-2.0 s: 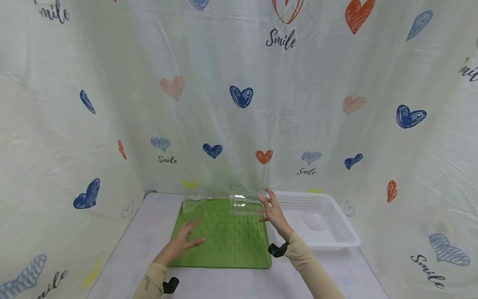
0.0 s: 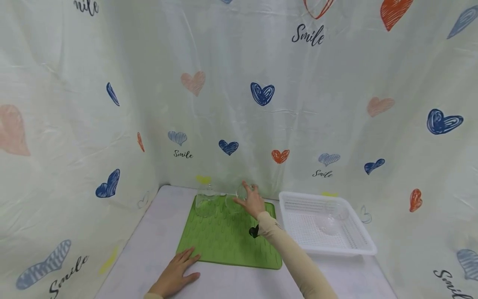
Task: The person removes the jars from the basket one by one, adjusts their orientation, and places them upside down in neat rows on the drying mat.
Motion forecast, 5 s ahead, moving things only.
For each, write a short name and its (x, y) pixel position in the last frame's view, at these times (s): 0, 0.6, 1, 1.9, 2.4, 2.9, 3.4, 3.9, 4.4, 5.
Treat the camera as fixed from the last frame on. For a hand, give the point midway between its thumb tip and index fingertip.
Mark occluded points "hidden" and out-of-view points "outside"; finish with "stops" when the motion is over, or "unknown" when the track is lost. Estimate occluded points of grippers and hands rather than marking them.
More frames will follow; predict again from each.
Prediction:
right hand: (235, 191) (233, 194) (232, 197) (233, 201) (237, 206) (247, 214) (262, 226) (295, 230) (341, 231) (353, 225)

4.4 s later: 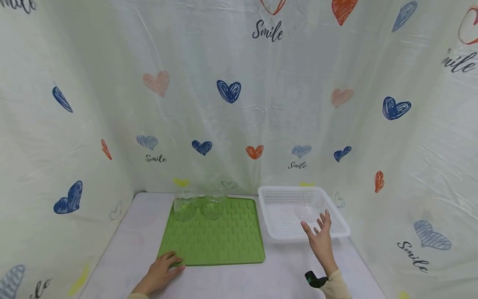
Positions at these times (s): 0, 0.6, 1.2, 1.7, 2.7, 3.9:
clear plastic jar: (309, 208) (309, 208) (309, 208) (308, 208) (308, 208) (316, 201)
right hand: (315, 219) (326, 212) (317, 208) (313, 211) (313, 208) (320, 202)

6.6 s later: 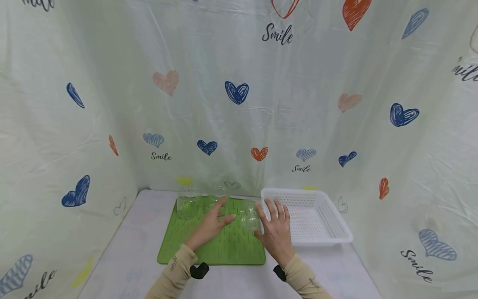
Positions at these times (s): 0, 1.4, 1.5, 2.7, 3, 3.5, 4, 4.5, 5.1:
clear plastic jar: (255, 218) (248, 221) (248, 221) (248, 222) (250, 223) (258, 218) (267, 198) (257, 191) (247, 195)
left hand: (228, 208) (233, 215) (233, 215) (232, 215) (224, 217) (183, 250) (179, 259) stops
right hand: (253, 220) (265, 221) (275, 213) (261, 215) (262, 215) (272, 211) (275, 190) (261, 183) (247, 184)

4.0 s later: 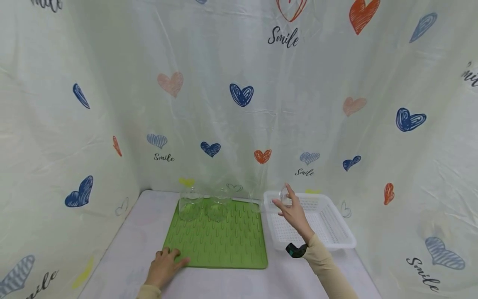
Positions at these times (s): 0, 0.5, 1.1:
clear plastic jar: (270, 201) (260, 194) (249, 198)
right hand: (278, 193) (264, 186) (250, 187)

